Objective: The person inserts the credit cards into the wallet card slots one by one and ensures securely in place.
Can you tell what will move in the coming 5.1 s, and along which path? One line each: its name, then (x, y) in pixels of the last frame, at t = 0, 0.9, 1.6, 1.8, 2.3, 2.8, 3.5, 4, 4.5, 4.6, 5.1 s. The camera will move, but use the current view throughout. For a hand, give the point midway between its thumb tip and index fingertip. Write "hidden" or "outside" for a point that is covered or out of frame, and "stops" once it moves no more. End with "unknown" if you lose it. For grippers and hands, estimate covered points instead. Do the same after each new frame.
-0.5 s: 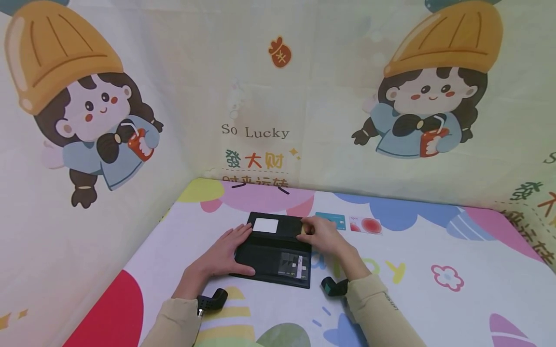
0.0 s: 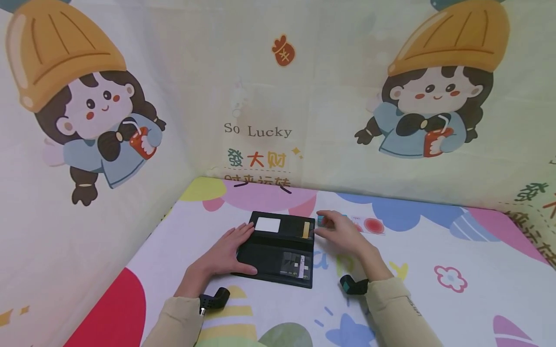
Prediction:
red and white credit card: (369, 226) (369, 226) (368, 224) (368, 224) (368, 224) (368, 223) (370, 222) (370, 223) (369, 218) (367, 216) (350, 213)
right hand: (316, 223) (367, 222) (374, 227) (375, 227) (376, 228) (378, 227) (377, 225) (378, 226) (377, 221) (375, 219) (359, 216)

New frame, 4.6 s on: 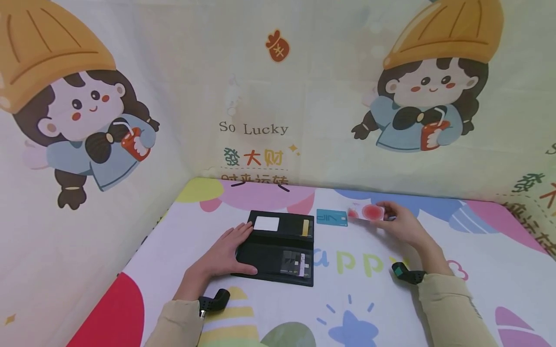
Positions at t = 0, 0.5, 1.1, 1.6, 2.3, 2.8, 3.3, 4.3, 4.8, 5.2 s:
red and white credit card: (366, 212) (349, 209) (336, 212) (323, 215) (307, 218) (305, 224) (305, 224) (305, 226) (304, 226) (301, 226)
right hand: (374, 215) (358, 213) (344, 216) (330, 217) (314, 221) (312, 227) (311, 228) (320, 229) (316, 230) (310, 231)

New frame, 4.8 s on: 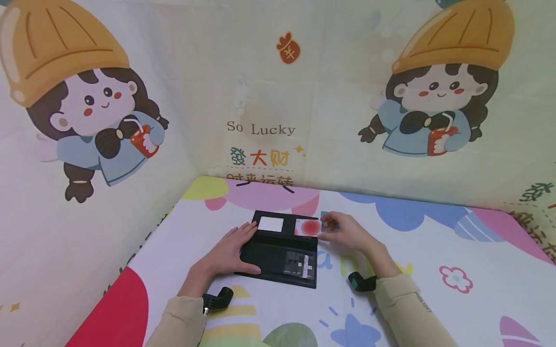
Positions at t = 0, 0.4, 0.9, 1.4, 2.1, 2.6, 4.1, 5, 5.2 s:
right hand: (320, 232) (314, 233) (308, 232) (303, 232) (302, 231) (301, 230) (333, 218) (345, 217) (346, 218)

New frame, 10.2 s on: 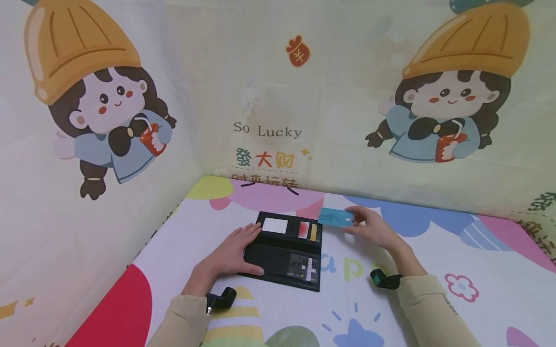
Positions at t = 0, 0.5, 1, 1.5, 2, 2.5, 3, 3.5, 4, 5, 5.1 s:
teal credit card: (336, 218) (330, 218) (320, 221) (312, 224) (310, 227) (310, 229) (309, 229) (307, 229) (307, 228) (303, 228) (302, 228)
right hand: (346, 221) (339, 222) (328, 224) (321, 227) (319, 231) (318, 233) (317, 232) (316, 233) (320, 232) (309, 231) (308, 231)

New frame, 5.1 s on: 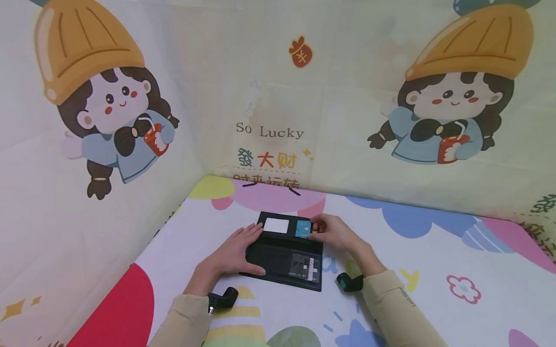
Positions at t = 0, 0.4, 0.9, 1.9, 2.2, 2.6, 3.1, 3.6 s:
right hand: (309, 232) (308, 232) (305, 232) (304, 232) (303, 233) (304, 232) (325, 232) unknown

